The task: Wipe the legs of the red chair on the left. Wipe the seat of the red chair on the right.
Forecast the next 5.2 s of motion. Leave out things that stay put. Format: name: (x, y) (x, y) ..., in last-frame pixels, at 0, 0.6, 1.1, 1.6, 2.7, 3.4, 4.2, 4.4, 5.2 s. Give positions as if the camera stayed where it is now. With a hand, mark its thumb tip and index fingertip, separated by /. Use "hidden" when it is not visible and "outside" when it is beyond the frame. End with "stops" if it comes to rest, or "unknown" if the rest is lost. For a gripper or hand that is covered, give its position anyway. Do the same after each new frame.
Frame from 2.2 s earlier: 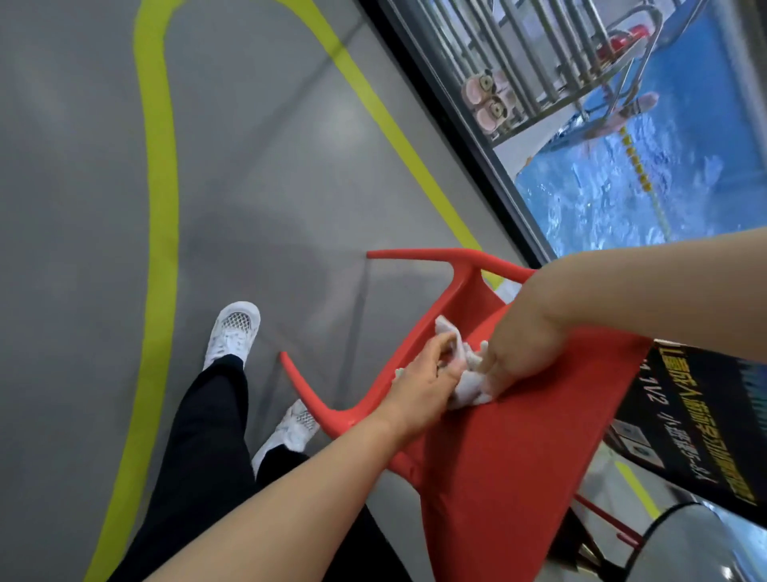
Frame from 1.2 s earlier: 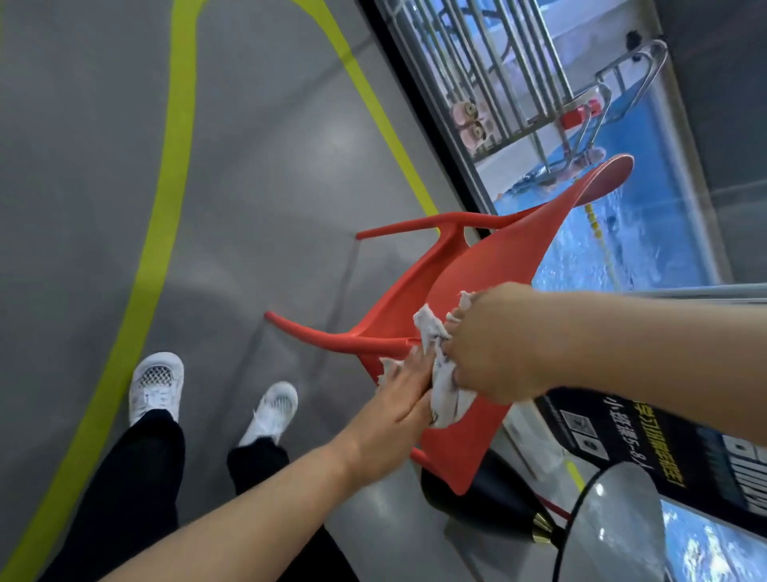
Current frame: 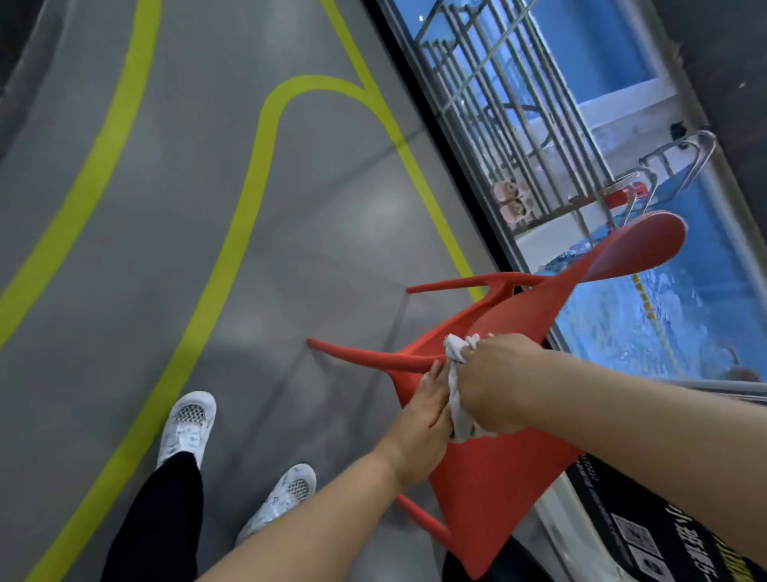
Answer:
white cleaning cloth: (460, 382) (409, 350) (414, 355) (423, 356) (766, 242) outside outside outside outside
left hand: (468, 393)/(475, 353) (396, 359)/(410, 336) (401, 377)/(415, 342) (462, 359)/(454, 354) outside outside outside outside outside
right hand: (466, 417)/(451, 376) (420, 373)/(418, 348) (411, 371)/(418, 348) (475, 363)/(480, 336) outside/(760, 229) outside outside outside outside

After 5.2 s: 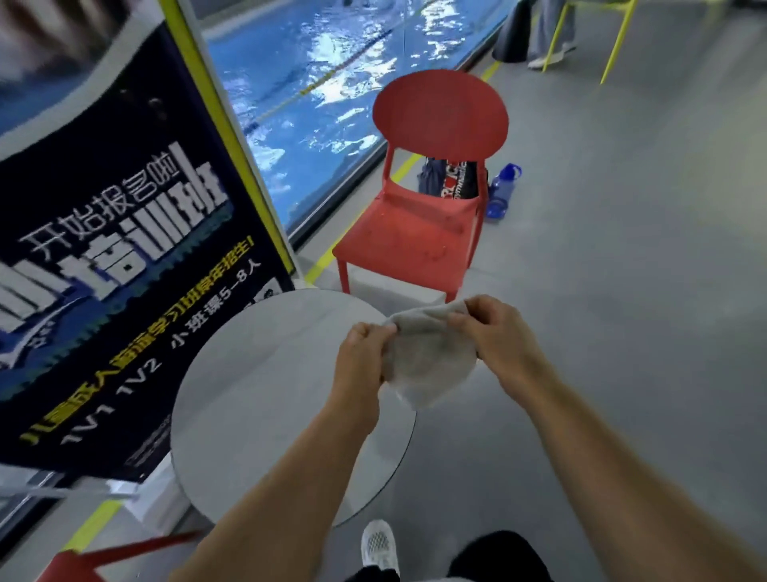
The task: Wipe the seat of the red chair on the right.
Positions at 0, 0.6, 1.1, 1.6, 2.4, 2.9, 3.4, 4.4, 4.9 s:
white cleaning cloth: (428, 353) (520, 212) (487, 194) (438, 229) (409, 249) (378, 240) (384, 245) (414, 204) (411, 241)
left hand: (389, 326)/(396, 337) (484, 209)/(481, 194) (463, 202)/(457, 193) (407, 226)/(393, 210) (364, 252)/(351, 249) (359, 251)/(341, 246) (360, 244)/(340, 248) (389, 211)/(376, 209) (383, 230)/(369, 229)
right hand: (448, 311)/(443, 315) (536, 202)/(533, 182) (504, 180)/(508, 180) (449, 208)/(439, 201) (392, 261)/(375, 255) (363, 255)/(348, 246) (365, 254)/(348, 248) (396, 199)/(399, 185) (396, 251)/(388, 241)

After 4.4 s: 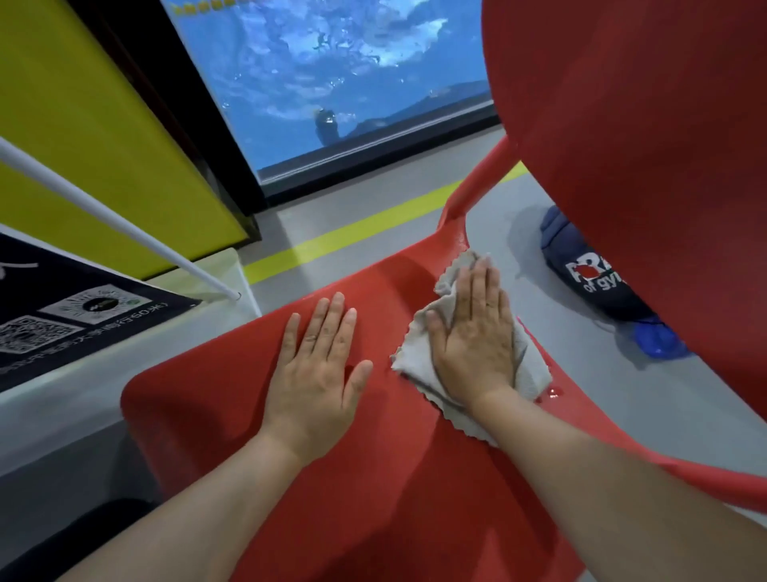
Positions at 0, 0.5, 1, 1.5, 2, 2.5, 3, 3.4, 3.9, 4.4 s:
white cleaning cloth: (470, 350) (362, 504) (474, 411) (556, 446) outside (531, 487) (555, 508) outside outside (256, 538)
left hand: (366, 357)/(350, 309) (269, 460)/(259, 391) (392, 431)/(377, 379) (428, 463)/(413, 412) (340, 521)/(339, 464) (483, 487)/(465, 417) (446, 516)/(433, 451) outside/(338, 566) outside outside/(108, 523)
right hand: (431, 305)/(473, 262) (286, 519)/(307, 443) (417, 385)/(424, 327) (510, 401)/(535, 353) (436, 576)/outside (485, 477)/(499, 413) (524, 508)/(551, 444) outside/(453, 560) outside (182, 548)/(188, 513)

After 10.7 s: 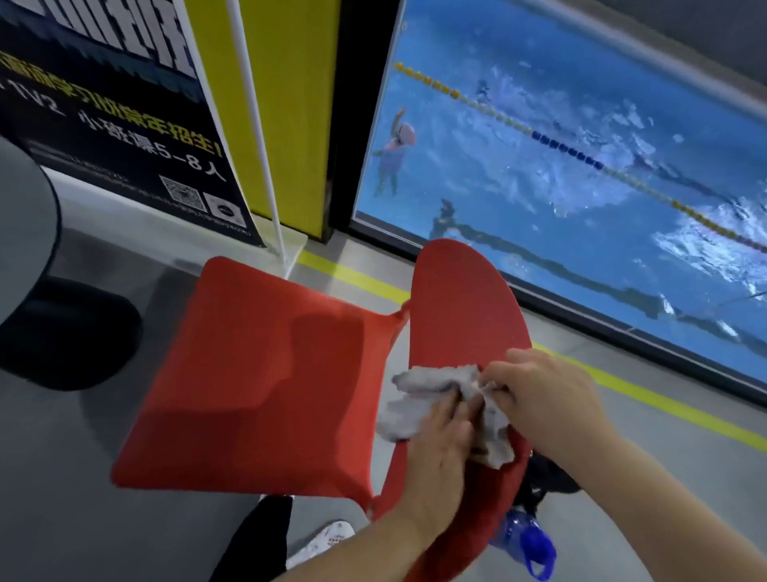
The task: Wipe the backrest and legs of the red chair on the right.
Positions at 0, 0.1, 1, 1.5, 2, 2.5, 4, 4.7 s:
white cleaning cloth: (446, 406) (443, 395) (459, 370) (448, 420) (465, 354) (430, 292) (410, 405) (419, 571)
left hand: (466, 417)/(478, 385) (449, 396)/(457, 370) (504, 390)/(474, 338) (482, 463)/(491, 426) (466, 352)/(441, 323) (434, 294)/(415, 270) (366, 457)/(376, 439) (361, 516)/(380, 500)
right hand: (489, 394)/(478, 387) (504, 409)/(490, 396) (565, 403)/(531, 387) (445, 470)/(438, 401) (480, 365)/(485, 346) (424, 289)/(405, 256) (403, 410)/(399, 401) outside/(398, 569)

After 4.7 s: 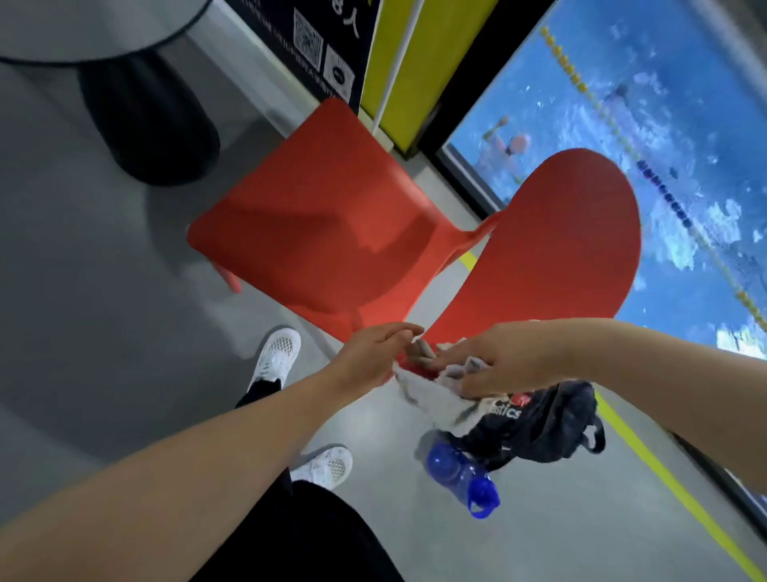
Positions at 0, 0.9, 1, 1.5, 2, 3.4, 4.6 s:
white cleaning cloth: (446, 386) (627, 296) (636, 297) (629, 253) (591, 176) (554, 220) (510, 213)
left hand: (406, 332)/(426, 330) (605, 339)/(641, 301) (620, 352)/(656, 310) (678, 249)/(670, 217) (614, 163)/(599, 153) (553, 265)/(559, 243) (530, 208)/(521, 216)
right hand: (445, 386)/(429, 376) (566, 324)/(629, 301) (582, 324)/(638, 301) (634, 248)/(635, 218) (610, 169)/(593, 149) (547, 248)/(537, 231) (498, 228)/(494, 215)

